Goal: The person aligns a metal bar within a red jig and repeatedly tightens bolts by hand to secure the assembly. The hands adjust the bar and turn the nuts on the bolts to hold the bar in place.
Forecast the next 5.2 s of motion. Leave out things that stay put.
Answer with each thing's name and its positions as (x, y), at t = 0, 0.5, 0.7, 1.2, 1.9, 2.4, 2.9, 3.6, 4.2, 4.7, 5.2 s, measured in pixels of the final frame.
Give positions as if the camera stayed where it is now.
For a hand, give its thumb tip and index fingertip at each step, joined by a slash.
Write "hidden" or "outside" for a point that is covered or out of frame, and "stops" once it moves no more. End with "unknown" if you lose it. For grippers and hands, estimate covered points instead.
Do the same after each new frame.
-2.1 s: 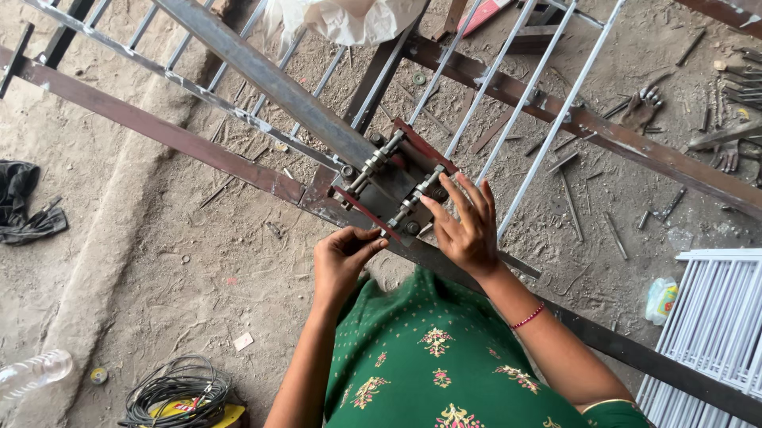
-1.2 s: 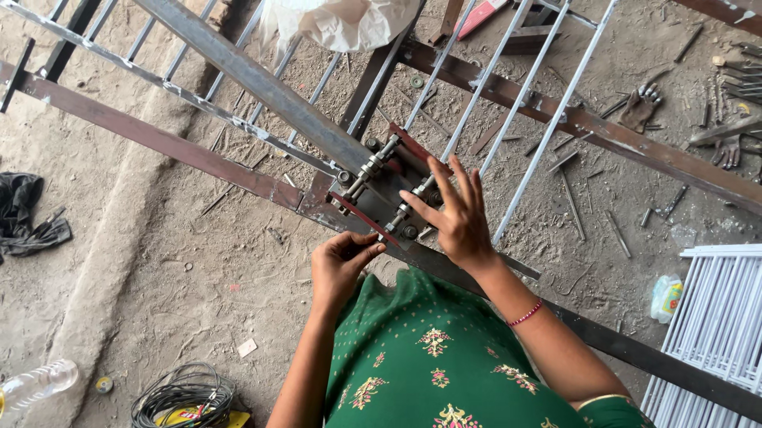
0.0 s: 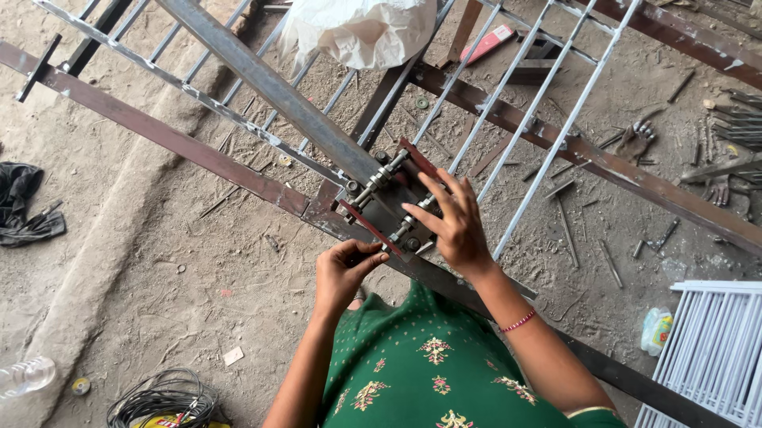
right hand: (452, 211)/(409, 206) (458, 216)/(415, 209) (457, 215)/(411, 199) (449, 214)/(407, 207) (451, 211)/(409, 201) (450, 215)/(408, 207) (454, 218)/(416, 212) (463, 224)/(449, 240) (456, 217)/(434, 230) (417, 238)/(403, 220) (433, 219)/(427, 193)

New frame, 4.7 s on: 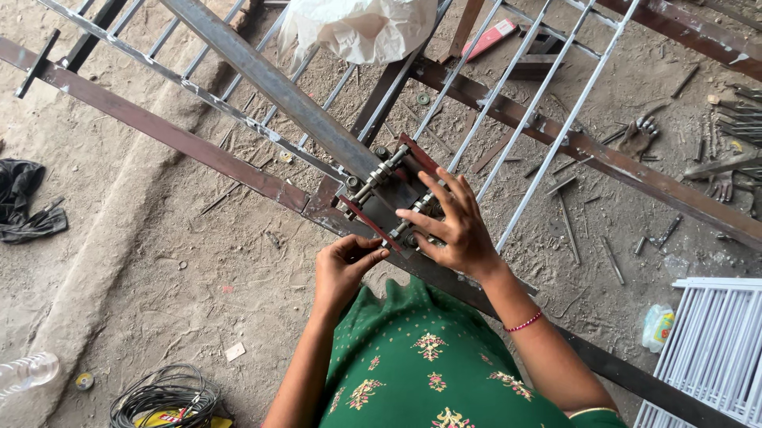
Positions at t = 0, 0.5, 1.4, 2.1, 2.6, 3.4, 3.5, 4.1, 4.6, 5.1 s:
right hand: (417, 234)/(403, 216) (433, 215)/(427, 189) (465, 209)/(434, 200) (462, 196)/(414, 182) (461, 198)/(413, 189) (473, 206)/(429, 195) (469, 204)/(421, 193) (450, 189)/(409, 190) (461, 200)/(414, 191) (453, 191)/(410, 188)

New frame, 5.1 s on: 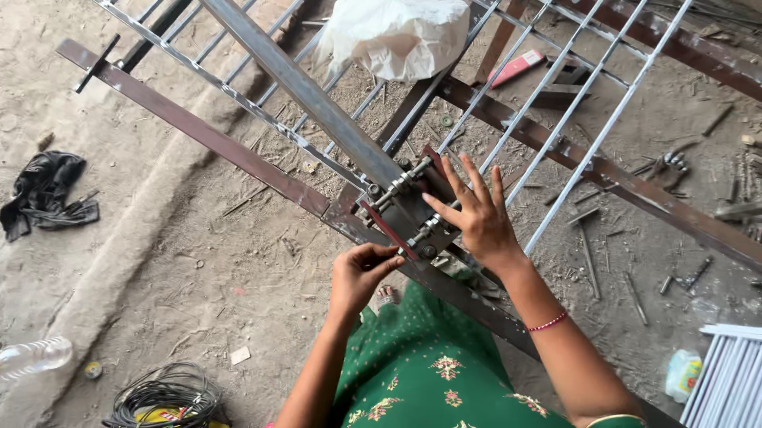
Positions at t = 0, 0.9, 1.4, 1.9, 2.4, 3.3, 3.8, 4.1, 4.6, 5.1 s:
right hand: (472, 207)/(429, 201) (487, 226)/(441, 212) (492, 226)/(442, 218) (459, 222)/(452, 212) (451, 224)/(442, 216) (440, 216)/(446, 217) (448, 213)/(451, 208) (451, 220)/(420, 212) (432, 269)/(435, 246) (431, 263)/(435, 237)

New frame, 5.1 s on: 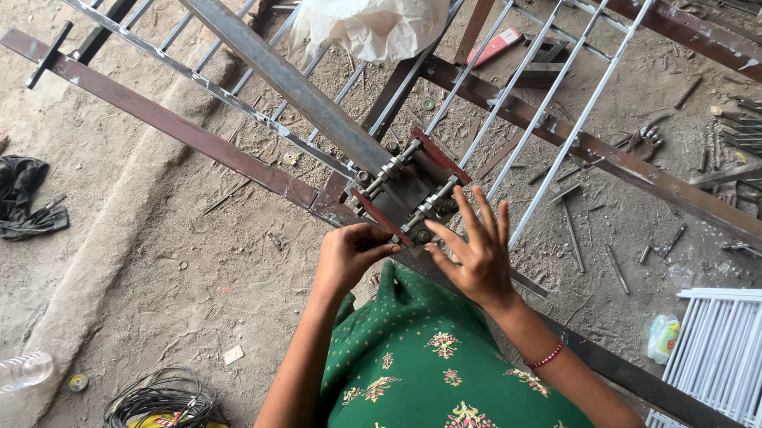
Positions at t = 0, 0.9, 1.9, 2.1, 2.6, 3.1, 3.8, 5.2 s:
long threaded steel bolt with nuts: (427, 206) (411, 222) (419, 215) (417, 215) (412, 222) (422, 213) (428, 208) (426, 206)
right hand: (426, 248)/(428, 221) (429, 214)/(415, 212) (419, 208)/(426, 212) (434, 218)/(411, 207) (429, 206)/(422, 206) (437, 215)/(420, 207) (440, 227)/(434, 201) (431, 247)/(433, 231)

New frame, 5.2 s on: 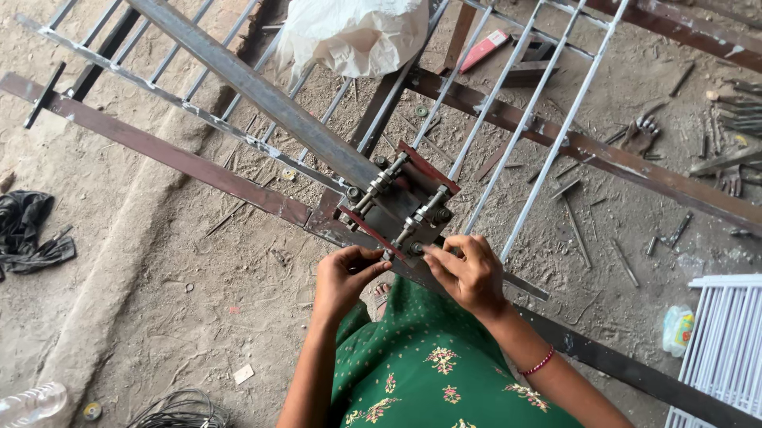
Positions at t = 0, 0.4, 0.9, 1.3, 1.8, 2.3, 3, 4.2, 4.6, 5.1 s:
right hand: (425, 259)/(426, 242) (422, 264)/(419, 232) (421, 270)/(417, 233) (440, 231)/(443, 214) (440, 242)/(453, 222) (487, 230)/(471, 229) (450, 232)/(426, 226) (460, 225)/(429, 240) (471, 215)/(457, 258) (463, 219)/(422, 236)

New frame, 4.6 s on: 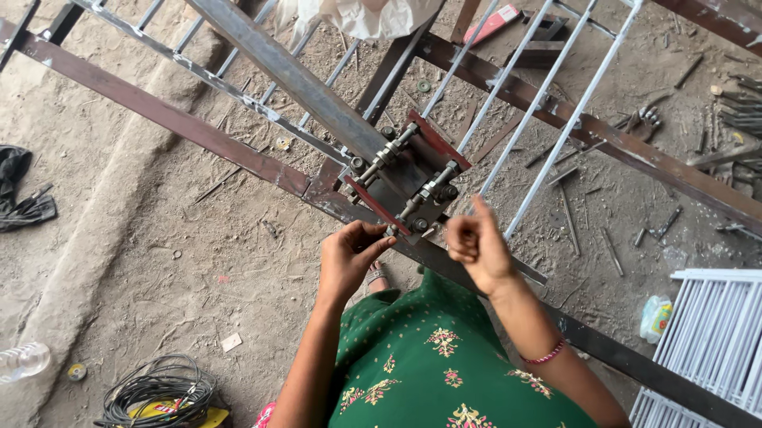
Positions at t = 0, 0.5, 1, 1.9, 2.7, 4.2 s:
right hand: (478, 195)/(460, 237) (470, 198)/(424, 213) (452, 212)/(420, 212) (442, 208)/(428, 174) (435, 191)/(438, 182) (458, 208)/(433, 185)

